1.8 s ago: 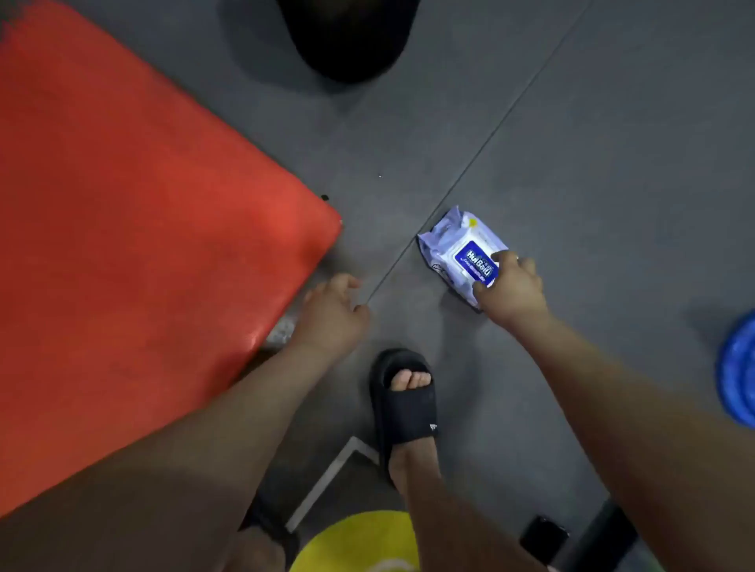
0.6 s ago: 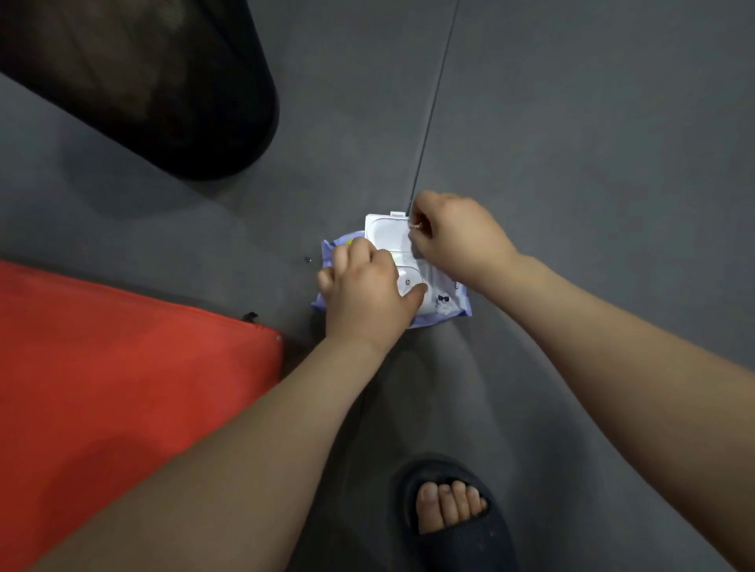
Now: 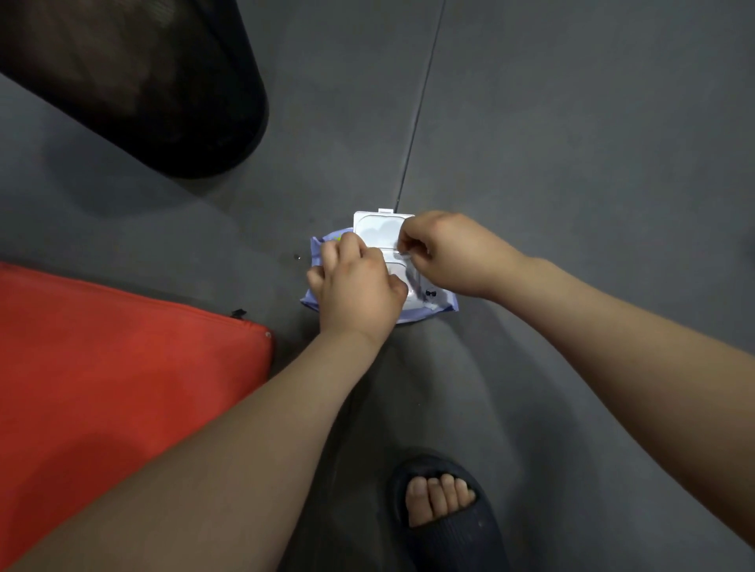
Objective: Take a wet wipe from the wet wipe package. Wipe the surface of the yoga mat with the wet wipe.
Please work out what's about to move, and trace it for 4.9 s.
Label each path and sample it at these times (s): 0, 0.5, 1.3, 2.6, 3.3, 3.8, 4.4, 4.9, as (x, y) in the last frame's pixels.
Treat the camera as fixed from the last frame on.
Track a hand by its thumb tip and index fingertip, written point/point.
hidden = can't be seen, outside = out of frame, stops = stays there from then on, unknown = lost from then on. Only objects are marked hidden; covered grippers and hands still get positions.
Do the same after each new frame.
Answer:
purple wet wipe package: (387, 276) (369, 276) (367, 278) (397, 275) (380, 278) (329, 293) stops
white wet wipe: hidden hidden (367, 272) (487, 199) (431, 198) (216, 222) (43, 341) (80, 356)
left hand: (388, 276)/(375, 271) (337, 279)/(339, 289) (333, 276)/(337, 289) (382, 262)/(375, 233) (390, 290)/(367, 298) (197, 274)/(173, 241) outside/(29, 336) (39, 388)/(3, 350)
right hand: (421, 245)/(407, 248) (384, 274)/(396, 280) (384, 261)/(393, 267) (513, 182)/(506, 201) (463, 173)/(460, 190) (234, 182)/(239, 194) (16, 302)/(37, 275) (79, 333)/(88, 340)

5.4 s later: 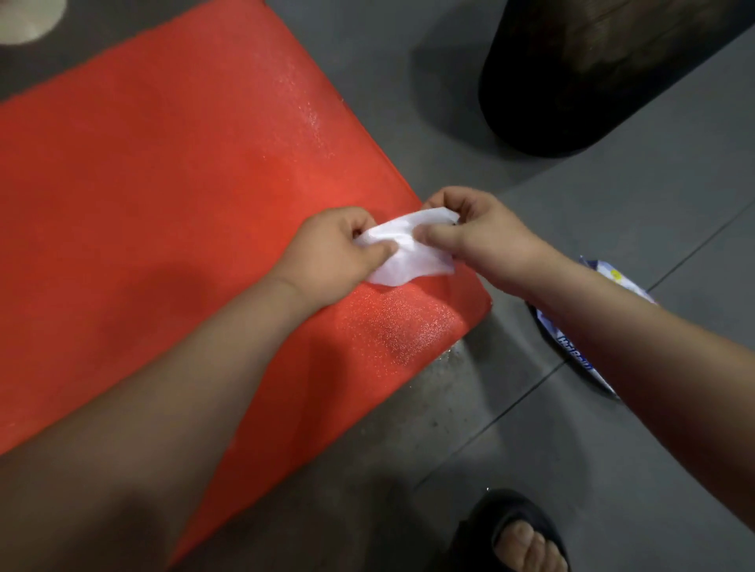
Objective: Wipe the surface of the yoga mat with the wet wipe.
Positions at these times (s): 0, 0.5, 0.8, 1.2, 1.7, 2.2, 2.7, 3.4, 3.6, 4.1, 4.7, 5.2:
white wet wipe: (408, 245) (370, 257) (407, 263) (452, 281) (443, 303) (466, 289) (470, 279) (460, 274) (472, 294) (461, 290) (431, 321) (406, 346)
left hand: (396, 247)/(374, 256) (358, 248)/(359, 239) (375, 257)/(390, 260) (343, 295)/(349, 267) (343, 298)/(349, 266) (344, 305)/(347, 268) (346, 312)/(348, 270) (355, 318)/(353, 277) (360, 333)/(362, 292) (361, 340)/(362, 299) (363, 345)/(365, 300) (359, 348)/(363, 301)
right hand: (417, 235)/(426, 227) (370, 267)/(382, 248) (419, 262)/(419, 254) (455, 291)/(449, 288) (463, 307)/(443, 305) (483, 295)/(464, 294) (487, 283)/(469, 284) (470, 279)/(458, 276) (485, 303)/(472, 297) (476, 290)/(468, 285) (443, 334)/(430, 316) (417, 357)/(404, 341)

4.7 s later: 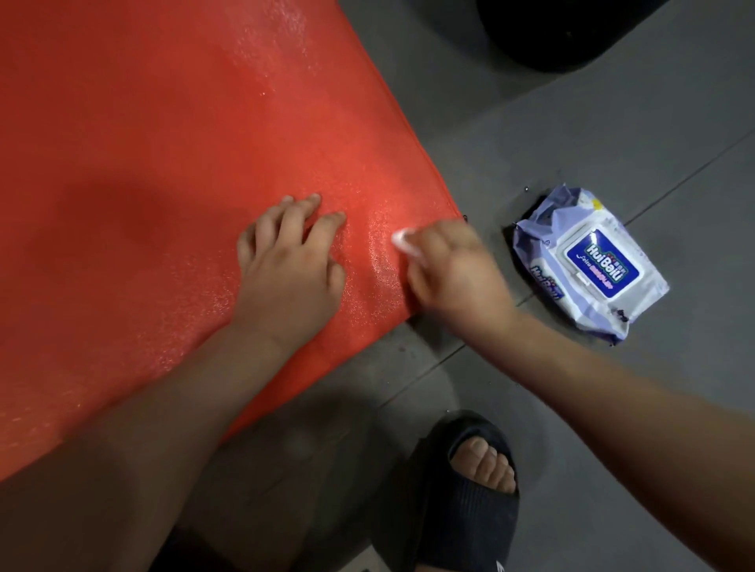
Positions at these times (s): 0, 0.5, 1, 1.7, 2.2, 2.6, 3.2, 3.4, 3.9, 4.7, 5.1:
white wet wipe: (405, 242) (377, 267) (352, 286) (351, 265) (390, 159) (360, 213) (380, 157) (329, 244) (322, 212) (405, 246) (439, 238)
left hand: (330, 264)/(334, 217) (325, 268)/(332, 217) (316, 273)/(312, 223) (286, 272)/(306, 222) (292, 271)/(307, 227) (294, 269)/(306, 227) (297, 266)/(306, 228) (289, 263)/(299, 226) (265, 240)/(273, 213) (309, 285)/(296, 234) (320, 331)/(313, 265)
right hand: (416, 256)/(404, 237) (388, 278)/(374, 262) (353, 302)/(348, 287) (360, 271)/(349, 266) (395, 158)/(391, 155) (356, 207)/(364, 201) (384, 167)/(385, 167) (337, 251)/(333, 242) (332, 212)/(324, 206) (419, 259)/(407, 242) (445, 254)/(442, 243)

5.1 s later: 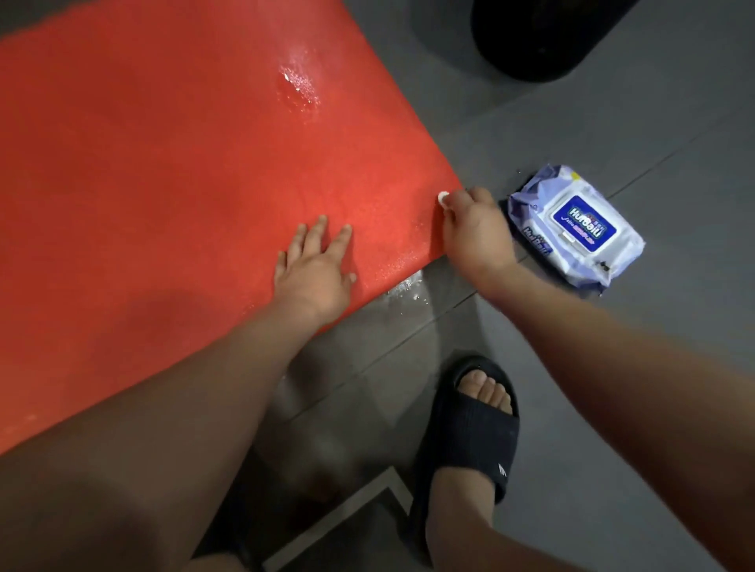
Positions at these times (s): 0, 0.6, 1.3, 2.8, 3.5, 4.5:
white wet wipe: (444, 199) (422, 230) (389, 275) (421, 175) (418, 151) (364, 191)
left hand: (350, 274)/(345, 224) (347, 281)/(346, 224) (346, 280)/(346, 223) (333, 255)/(337, 182) (320, 256)/(310, 181) (316, 153)/(313, 135)
right hand: (448, 210)/(446, 205) (429, 245)/(423, 231) (402, 291)/(394, 283) (423, 173)/(425, 174) (427, 153)/(428, 154) (374, 190)/(366, 185)

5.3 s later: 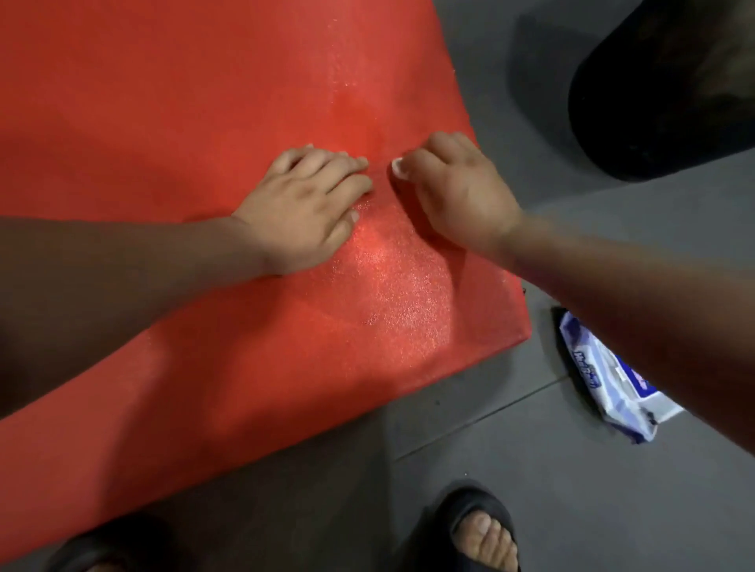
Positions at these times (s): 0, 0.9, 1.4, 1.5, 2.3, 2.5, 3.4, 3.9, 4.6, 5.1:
white wet wipe: (399, 167) (408, 370) (419, 378) (437, 390) (488, 296) (458, 203) (499, 182) (469, 175) (452, 95) (427, 46)
left hand: (353, 210)/(361, 181) (323, 230)/(336, 198) (331, 247)/(360, 211) (333, 248)/(360, 211) (341, 244)/(364, 207) (349, 227)/(364, 185) (354, 131)/(353, 98) (342, 109)/(333, 77) stops
right hand: (410, 167)/(404, 164) (426, 389)/(407, 366) (433, 382)/(420, 374) (449, 393)/(436, 385) (500, 302)/(493, 294) (472, 203)/(460, 204) (504, 162)/(509, 174) (486, 182)/(481, 158) (467, 104)/(461, 106) (449, 40)/(428, 54)

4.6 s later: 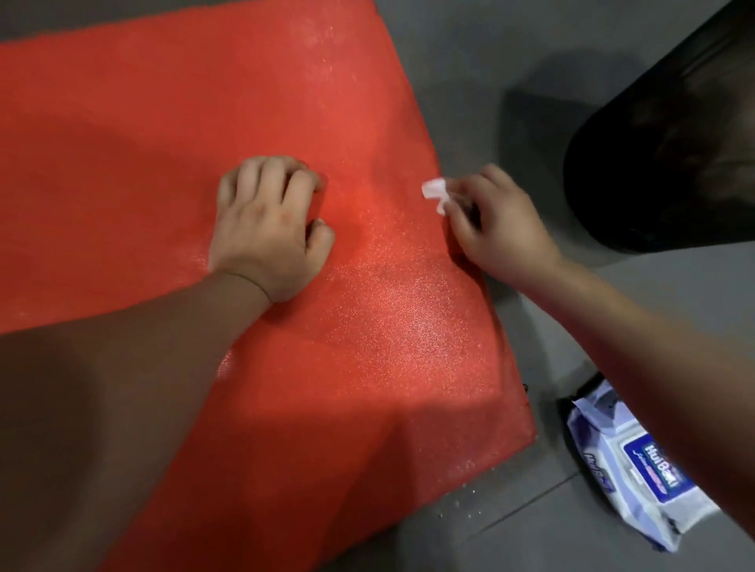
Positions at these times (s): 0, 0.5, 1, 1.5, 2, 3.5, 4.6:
white wet wipe: (438, 193) (408, 150) (416, 205) (425, 254) (381, 273) (336, 214) (392, 301)
left hand: (317, 218)/(310, 184) (318, 220)/(311, 185) (321, 221)/(314, 184) (320, 220)/(311, 183) (322, 218)/(313, 182) (314, 218)/(313, 184) (313, 213)/(291, 155)
right hand: (455, 203)/(448, 204) (431, 143)/(410, 156) (422, 207)/(405, 208) (451, 262)/(424, 247) (404, 282)/(386, 263) (341, 209)/(342, 208) (407, 305)/(403, 295)

